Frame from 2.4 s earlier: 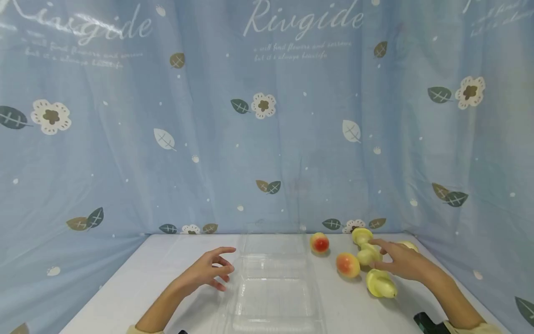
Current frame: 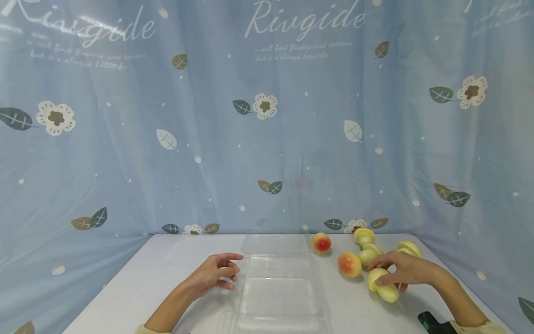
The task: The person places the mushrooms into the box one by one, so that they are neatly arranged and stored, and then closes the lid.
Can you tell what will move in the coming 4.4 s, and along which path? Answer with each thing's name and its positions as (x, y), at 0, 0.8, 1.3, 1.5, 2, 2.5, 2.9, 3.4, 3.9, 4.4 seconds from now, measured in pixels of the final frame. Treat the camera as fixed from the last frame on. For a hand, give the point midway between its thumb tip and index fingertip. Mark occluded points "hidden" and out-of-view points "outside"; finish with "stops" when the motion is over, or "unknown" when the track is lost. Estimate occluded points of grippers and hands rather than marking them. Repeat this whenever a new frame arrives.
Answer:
pale yellow toy mushroom: (382, 285) (375, 272) (366, 266) (358, 260) (339, 246) (321, 237) (304, 234) (289, 238) (274, 244) (264, 254)
right hand: (374, 278) (369, 265) (360, 258) (353, 253) (334, 240) (315, 232) (299, 230) (284, 233) (268, 240) (259, 251)

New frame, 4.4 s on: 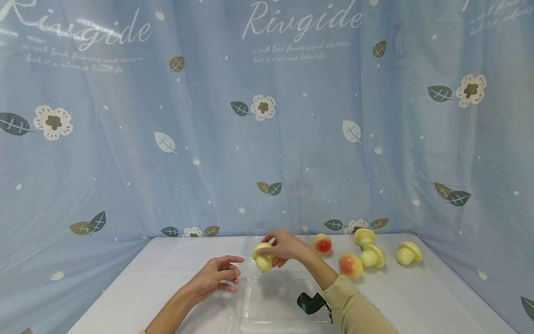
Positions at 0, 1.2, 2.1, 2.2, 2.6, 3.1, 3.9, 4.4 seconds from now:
pale yellow toy mushroom: (264, 256) (258, 270) (254, 276) (254, 278) (255, 288) (260, 287) (255, 283) (256, 283)
right hand: (258, 253) (250, 268) (246, 274) (247, 275) (248, 282) (255, 287) (254, 280) (258, 282)

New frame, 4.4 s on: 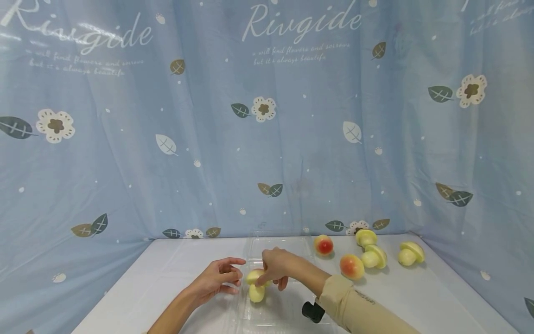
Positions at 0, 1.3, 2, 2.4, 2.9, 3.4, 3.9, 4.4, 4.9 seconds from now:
right hand: (259, 283) (313, 247) (342, 244) (356, 239) (375, 233) (395, 232) (409, 237) (409, 245) (408, 248)

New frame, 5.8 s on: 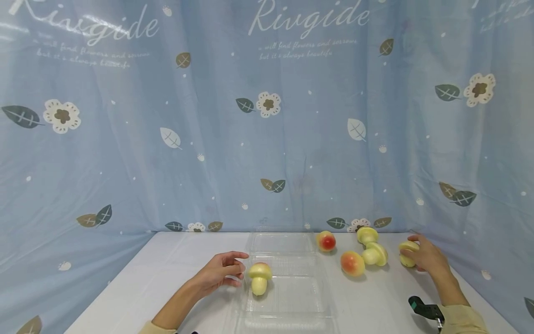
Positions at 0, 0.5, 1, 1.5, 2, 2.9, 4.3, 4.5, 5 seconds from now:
pale yellow toy mushroom: (410, 253) (409, 254) (409, 254) (407, 249) (401, 242) (388, 231) (365, 228) (359, 228) (343, 231)
right hand: (408, 247) (410, 248) (409, 247) (406, 243) (400, 236) (385, 227) (360, 227) (353, 226) (336, 228)

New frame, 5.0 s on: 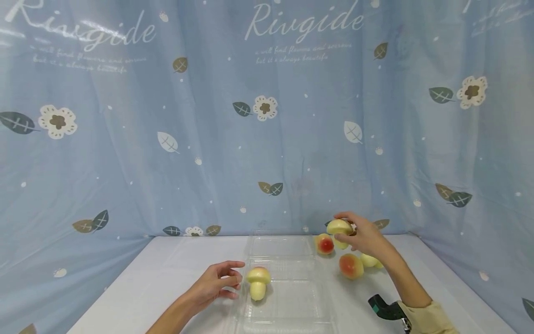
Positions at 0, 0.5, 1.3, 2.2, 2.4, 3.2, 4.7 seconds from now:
pale yellow toy mushroom: (340, 233) (331, 237) (314, 244) (300, 252) (298, 255) (288, 269) (285, 280)
right hand: (334, 230) (325, 233) (307, 240) (292, 249) (289, 253) (278, 269) (277, 281)

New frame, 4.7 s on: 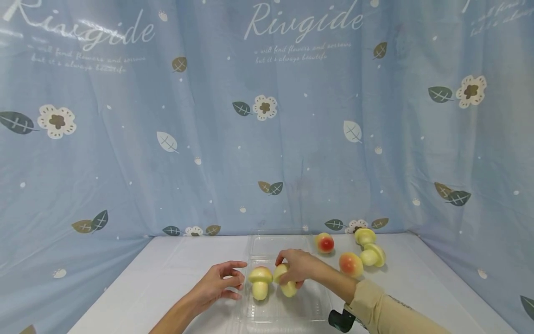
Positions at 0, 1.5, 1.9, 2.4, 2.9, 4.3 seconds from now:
right hand: (278, 280) (282, 278) (283, 275) (293, 260) (306, 253) (334, 247)

